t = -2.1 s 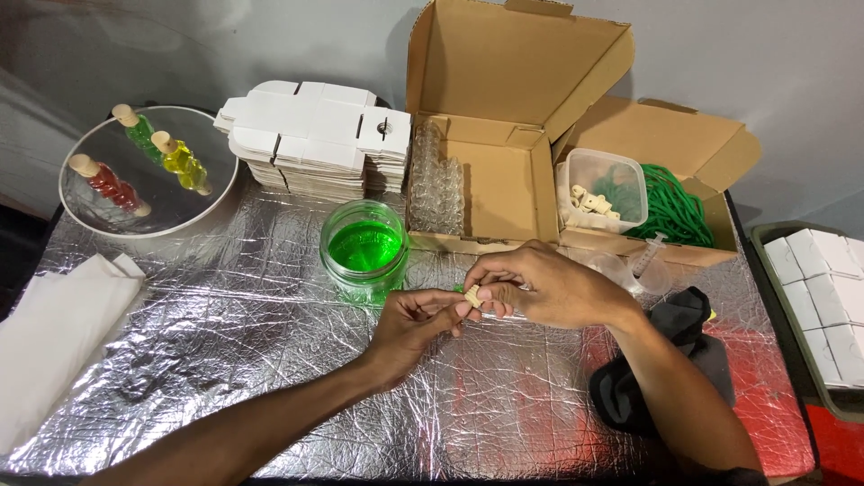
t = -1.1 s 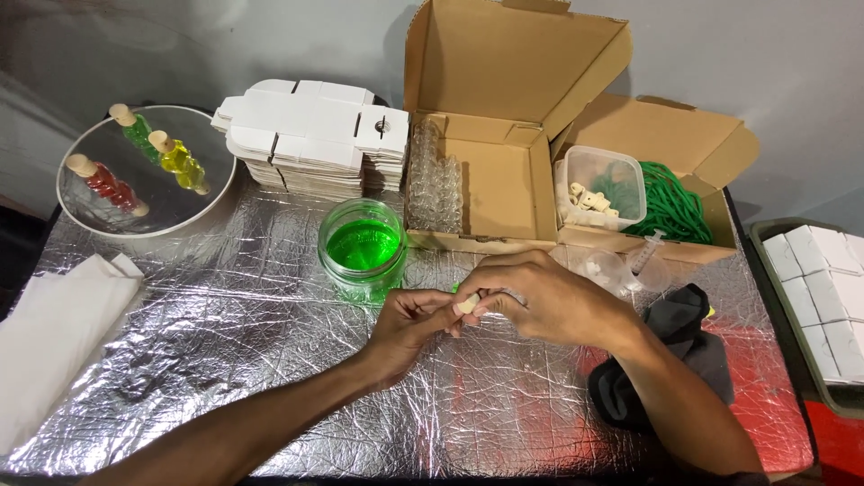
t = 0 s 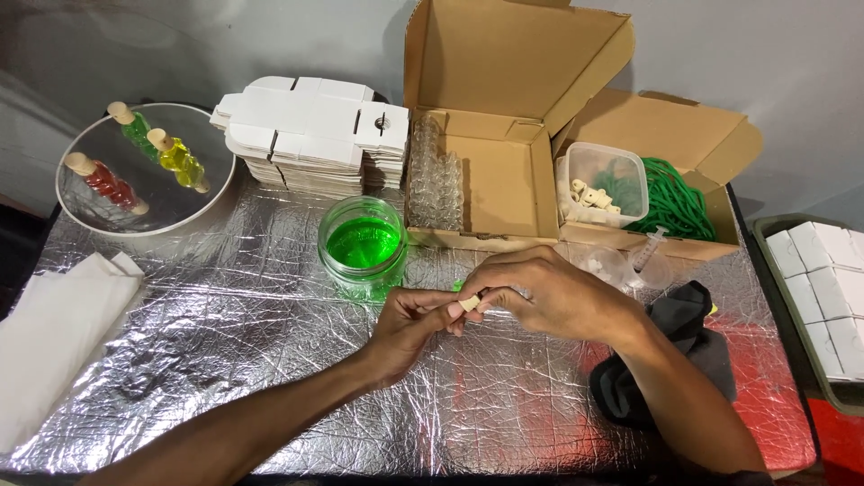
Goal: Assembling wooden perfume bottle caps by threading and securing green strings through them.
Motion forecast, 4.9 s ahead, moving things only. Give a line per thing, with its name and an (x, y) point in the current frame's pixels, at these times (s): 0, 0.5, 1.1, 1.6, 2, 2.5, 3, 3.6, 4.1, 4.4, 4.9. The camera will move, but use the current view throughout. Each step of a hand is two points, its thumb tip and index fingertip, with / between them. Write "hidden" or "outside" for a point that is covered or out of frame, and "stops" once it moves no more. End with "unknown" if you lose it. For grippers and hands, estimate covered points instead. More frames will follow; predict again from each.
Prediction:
small wooden bottle cap: (470, 302) (472, 299) (468, 301) (469, 293) (464, 300) (461, 301) (462, 303) (450, 298) (457, 292) (455, 290) (450, 287)
left hand: (461, 313)/(474, 298) (463, 310)/(475, 296) (458, 308)/(472, 295) (457, 306)/(473, 299) (460, 301)/(481, 300) (462, 306)/(476, 293) (458, 300)/(469, 297) (451, 295)/(459, 301) (451, 295)/(463, 288) (448, 293)/(460, 284) (444, 290)/(457, 288)
right hand: (479, 301)/(471, 312) (490, 296)/(468, 299) (491, 307)/(467, 309) (496, 296)/(475, 295) (483, 299)/(449, 294) (473, 314)/(435, 289) (473, 315)/(438, 294) (489, 298)/(463, 291) (475, 292)/(456, 284) (481, 301)/(463, 285) (477, 305)/(470, 303)

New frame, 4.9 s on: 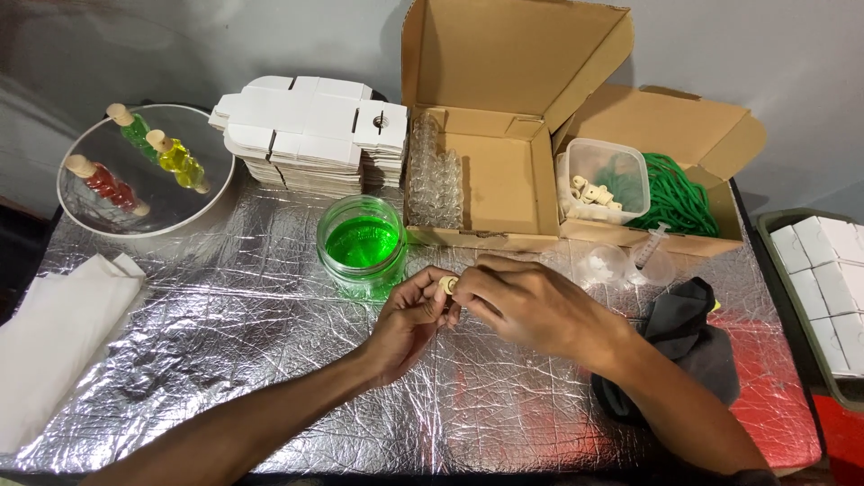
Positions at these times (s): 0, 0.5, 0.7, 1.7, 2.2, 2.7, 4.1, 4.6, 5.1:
small wooden bottle cap: (448, 285) (457, 295) (460, 303) (459, 298) (450, 294) (447, 293) (444, 282) (450, 285) (458, 285)
left hand: (443, 289)/(456, 286) (453, 299)/(469, 300) (459, 308)/(479, 311) (449, 303)/(468, 309) (440, 291)/(463, 307) (435, 285)/(462, 303) (432, 284)/(456, 284) (435, 286)/(459, 287) (448, 301)/(468, 291)
right hand: (476, 302)/(469, 301) (467, 306)/(457, 295) (485, 319)/(453, 298) (479, 310)/(466, 300) (460, 322)/(455, 306) (474, 307)/(457, 299) (459, 294)/(442, 265) (467, 304)/(442, 259) (469, 302)/(451, 283)

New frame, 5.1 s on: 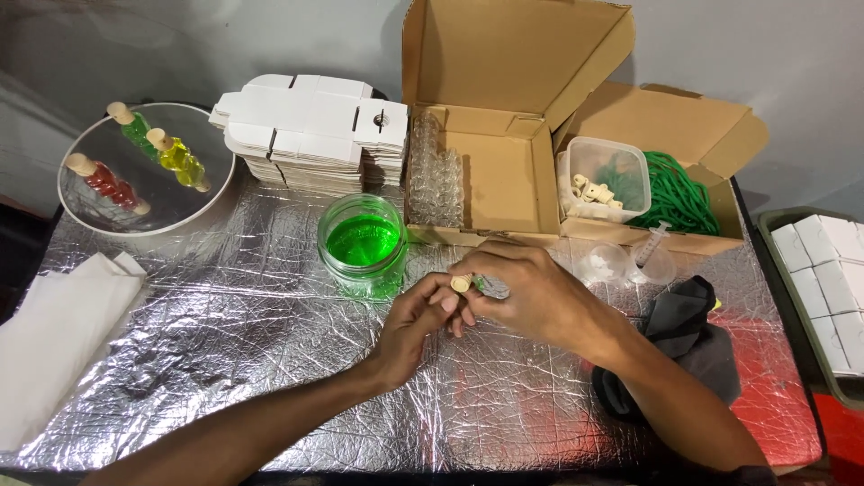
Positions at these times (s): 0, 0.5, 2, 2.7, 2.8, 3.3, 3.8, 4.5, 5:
small wooden bottle cap: (460, 283) (456, 290) hidden (452, 355) (472, 335) (470, 343) (506, 311) (505, 280) (478, 286)
left hand: (450, 300)/(469, 290) (445, 297)/(467, 286) (449, 321)/(460, 317) (431, 306)/(444, 294) (432, 307)/(444, 296) (433, 308)/(443, 297) (428, 309)/(445, 298) (465, 311)/(470, 297) (459, 305)/(464, 289)
right hand: (471, 301)/(453, 281) (465, 302)/(441, 282) (447, 378)/(426, 386) (468, 364)/(459, 370) (471, 350)/(469, 342) (482, 346)/(472, 353) (503, 324)/(504, 325) (509, 298)/(501, 273) (485, 296)/(473, 273)

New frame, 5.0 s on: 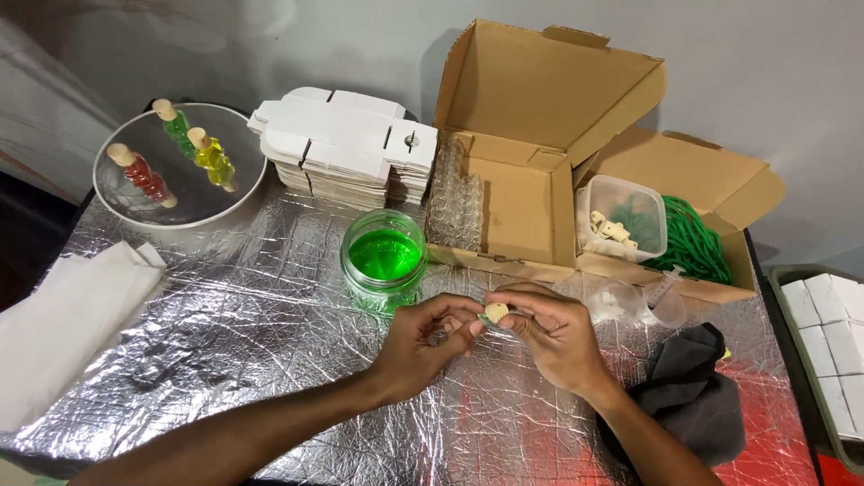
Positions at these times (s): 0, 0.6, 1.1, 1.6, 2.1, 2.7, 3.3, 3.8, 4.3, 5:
small wooden bottle cap: (495, 312) (492, 321) (488, 327) (483, 333) (483, 334) (491, 328) (489, 330) (486, 334) (487, 331) (481, 335)
left hand: (477, 329)/(482, 313) (482, 338)/(491, 317) (484, 338)/(496, 327) (477, 344)/(486, 345) (470, 353)/(474, 365) (487, 341)/(498, 355) (491, 342)/(498, 354) (473, 352)/(474, 368) (476, 353)/(489, 351) (476, 352)/(453, 371)
right hand: (501, 323)/(492, 299) (507, 332)/(492, 309) (498, 334)/(490, 315) (494, 336)/(484, 319) (495, 333)/(486, 310) (498, 330)/(485, 318) (495, 332)/(482, 321) (497, 337)/(484, 331) (498, 339)/(490, 301) (492, 343)/(488, 308)

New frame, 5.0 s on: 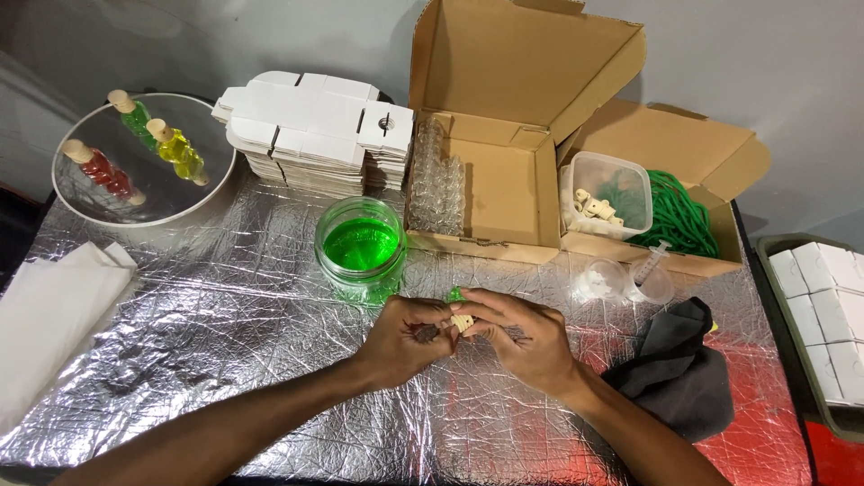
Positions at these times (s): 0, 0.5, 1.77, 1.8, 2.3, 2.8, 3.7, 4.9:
small wooden bottle cap: (462, 323) (466, 320) (462, 323) (462, 323) (465, 321) (463, 322) (474, 304) (483, 293)
left hand: (456, 340)/(433, 360) (457, 341)/(467, 337) (448, 339)/(431, 357) (449, 339)/(429, 357) (455, 341)/(440, 358) (456, 339)/(438, 355) (460, 324)/(463, 306) (470, 331)/(457, 314)
right hand: (474, 329)/(468, 294) (478, 324)/(471, 289) (482, 328)/(468, 300) (483, 328)/(468, 300) (480, 326)/(470, 292) (481, 327)/(470, 296) (494, 310)/(482, 288) (494, 305)/(491, 272)

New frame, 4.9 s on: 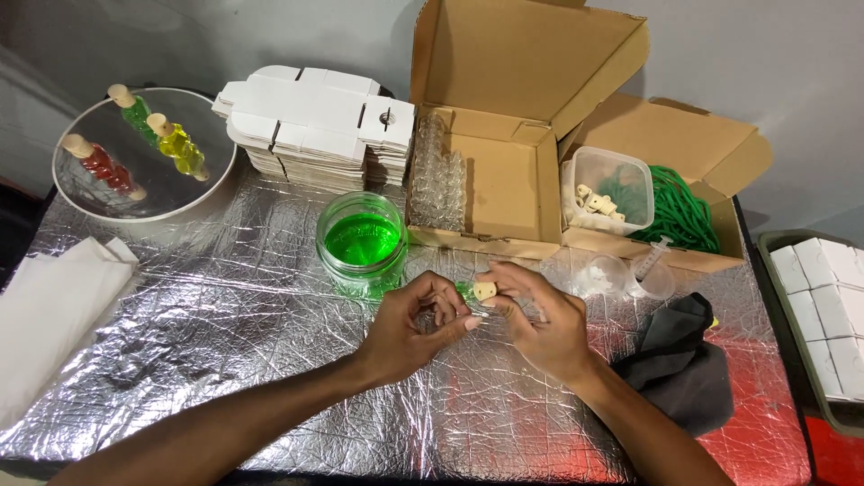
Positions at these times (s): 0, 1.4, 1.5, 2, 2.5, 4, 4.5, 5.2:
small wooden bottle cap: (485, 289) (468, 300) (468, 301) (468, 304) (483, 289) (472, 307) stops
right hand: (495, 301)/(492, 268) (486, 314)/(467, 307) (488, 314)/(466, 308) (480, 318)/(472, 310) (491, 304)/(485, 285) (479, 311)/(474, 308) (480, 313)/(471, 313) (486, 306)/(476, 308)

